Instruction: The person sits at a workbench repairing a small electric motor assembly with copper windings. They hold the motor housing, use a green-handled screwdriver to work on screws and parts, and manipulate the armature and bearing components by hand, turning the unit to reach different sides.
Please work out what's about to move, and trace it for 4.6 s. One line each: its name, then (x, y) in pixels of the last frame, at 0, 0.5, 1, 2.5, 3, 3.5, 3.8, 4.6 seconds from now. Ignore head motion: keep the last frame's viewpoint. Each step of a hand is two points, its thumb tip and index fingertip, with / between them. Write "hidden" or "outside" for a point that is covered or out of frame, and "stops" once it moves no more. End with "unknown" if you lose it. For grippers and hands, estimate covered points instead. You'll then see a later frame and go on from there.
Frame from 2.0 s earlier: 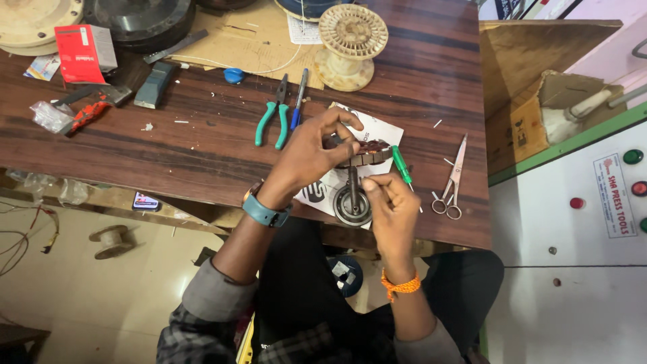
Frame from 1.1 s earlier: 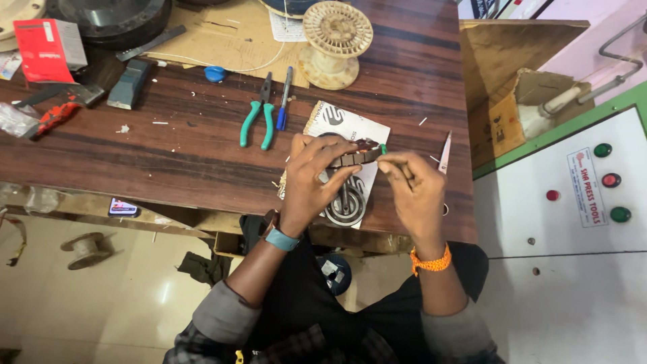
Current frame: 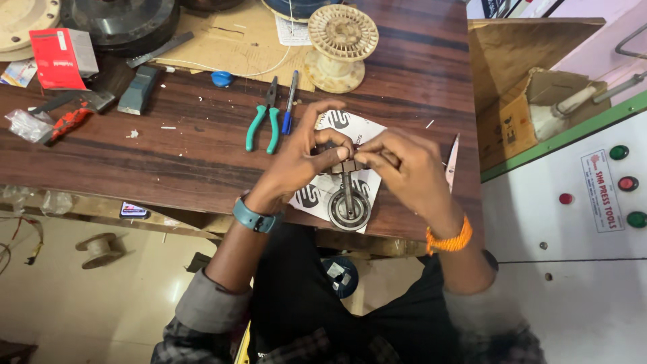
left hand: (349, 153)/(342, 107) (340, 156)/(339, 131) (338, 155)/(337, 137) (366, 171)/(355, 148) (351, 153)/(340, 100) (343, 154)/(345, 141) (342, 155)/(345, 142) (344, 171)/(339, 146)
right hand: (360, 156)/(367, 148) (342, 183)/(345, 182) (344, 184)/(346, 183) (370, 143)/(370, 136) (359, 137)/(363, 129) (355, 181)/(356, 178) (339, 187)/(341, 184) (355, 194)/(354, 191)

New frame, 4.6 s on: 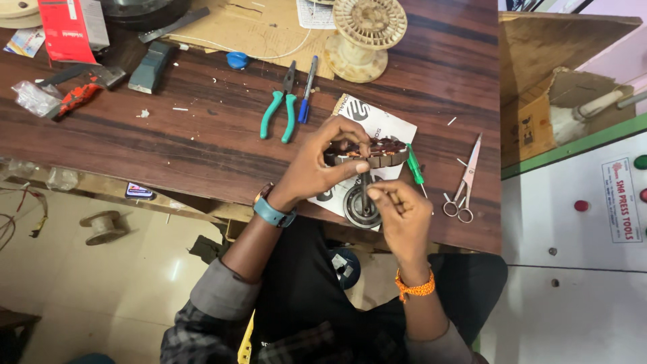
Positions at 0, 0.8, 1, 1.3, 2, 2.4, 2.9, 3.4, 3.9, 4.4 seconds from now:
left hand: (366, 168)/(363, 141) (383, 173)/(380, 148) (383, 171)/(379, 147) (384, 174)/(376, 140) (370, 148)/(372, 116) (362, 152)/(359, 124) (388, 178)/(384, 142) (384, 172)/(379, 145) (385, 169)/(376, 143) (375, 147)/(359, 85)
right hand: (373, 191)/(371, 188) (415, 161)/(416, 153) (413, 151)/(415, 145) (392, 138)/(396, 133) (374, 172)/(383, 163) (371, 180)/(376, 177) (408, 181)/(410, 179) (420, 162)/(419, 155) (402, 142)/(405, 135) (387, 140)/(393, 129)

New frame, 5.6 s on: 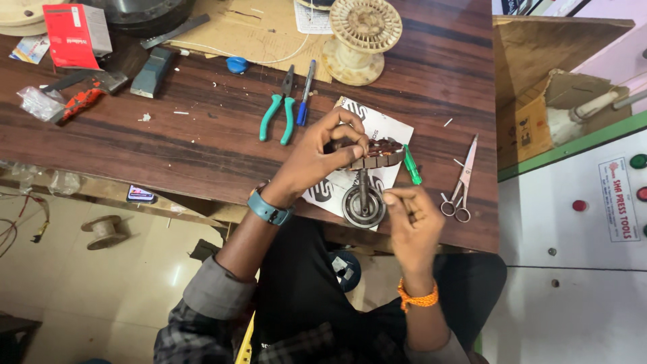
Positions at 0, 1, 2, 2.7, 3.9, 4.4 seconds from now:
left hand: (361, 150)/(360, 132) (384, 169)/(378, 146) (357, 152)/(353, 109) (384, 173)/(380, 144) (365, 148)/(354, 92) (357, 151)/(356, 116)
right hand: (388, 196)/(388, 193) (414, 127)/(418, 127) (362, 186)/(367, 183) (426, 175)/(429, 176) (379, 145)/(384, 139) (367, 187)/(369, 187)

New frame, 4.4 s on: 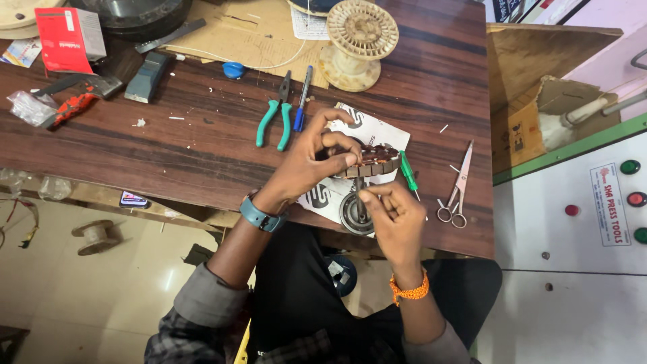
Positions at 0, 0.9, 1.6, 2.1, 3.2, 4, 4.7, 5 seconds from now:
left hand: (354, 159)/(353, 124) (381, 178)/(376, 155) (370, 156)/(349, 97) (359, 160)/(351, 112) (384, 191)/(379, 150) (373, 177)/(369, 156) (378, 175)/(369, 154) (379, 178)/(370, 155)
right hand: (364, 195)/(365, 195) (409, 180)/(411, 173) (377, 144)/(385, 139) (384, 175)/(388, 169) (405, 193)/(401, 187) (417, 181)/(415, 174) (391, 149)/(392, 141) (391, 152)/(394, 144)

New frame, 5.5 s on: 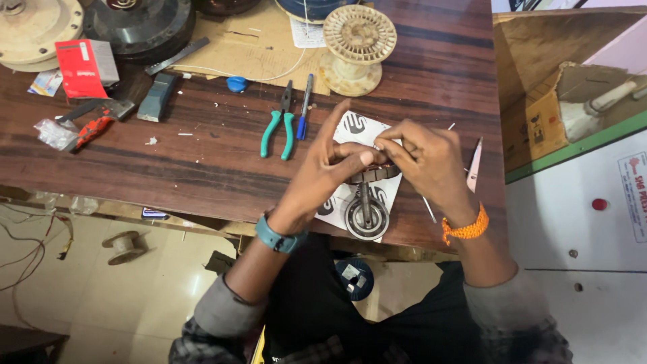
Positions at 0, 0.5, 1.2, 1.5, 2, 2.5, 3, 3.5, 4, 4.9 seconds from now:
left hand: (371, 163)/(348, 103) (357, 171)/(354, 129) (387, 190)/(376, 152) (382, 184)/(372, 164) (384, 188)/(366, 168) (381, 187)/(365, 169) (384, 190)/(357, 131) (360, 165)/(348, 109) (365, 177)/(361, 144) (380, 183)/(363, 165)
right hand: (381, 142)/(384, 137) (362, 192)/(366, 188) (405, 184)/(408, 186) (402, 170)/(407, 168) (406, 195)/(407, 193) (406, 177)/(409, 176) (382, 157)/(388, 152) (373, 181)/(380, 175) (387, 200)/(389, 199) (403, 159)/(405, 153)

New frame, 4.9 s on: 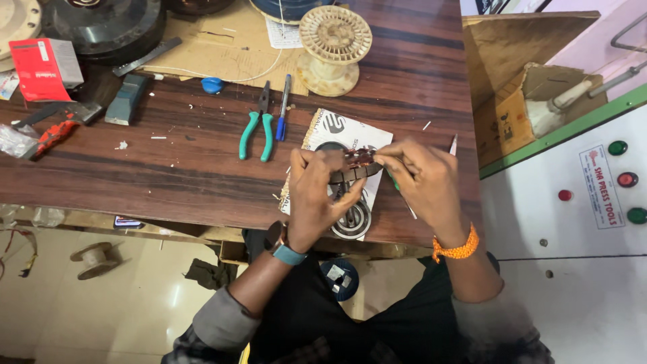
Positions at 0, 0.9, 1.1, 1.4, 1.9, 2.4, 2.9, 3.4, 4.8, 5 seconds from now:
left hand: (360, 180)/(342, 163) (335, 165)/(323, 114) (337, 165)/(329, 123) (336, 165)/(329, 129) (366, 183)/(349, 144) (362, 181)/(342, 162) (344, 163)/(328, 107) (337, 165)/(323, 116) (366, 182)/(347, 155) (350, 164)/(327, 105)
right hand: (381, 157)/(383, 150) (348, 189)/(355, 182) (348, 195)/(351, 194) (355, 197)/(357, 200) (392, 185)/(390, 177) (384, 161)/(385, 156) (356, 143)/(361, 136) (345, 194)/(351, 193) (367, 153)/(370, 146) (357, 145)/(364, 141)

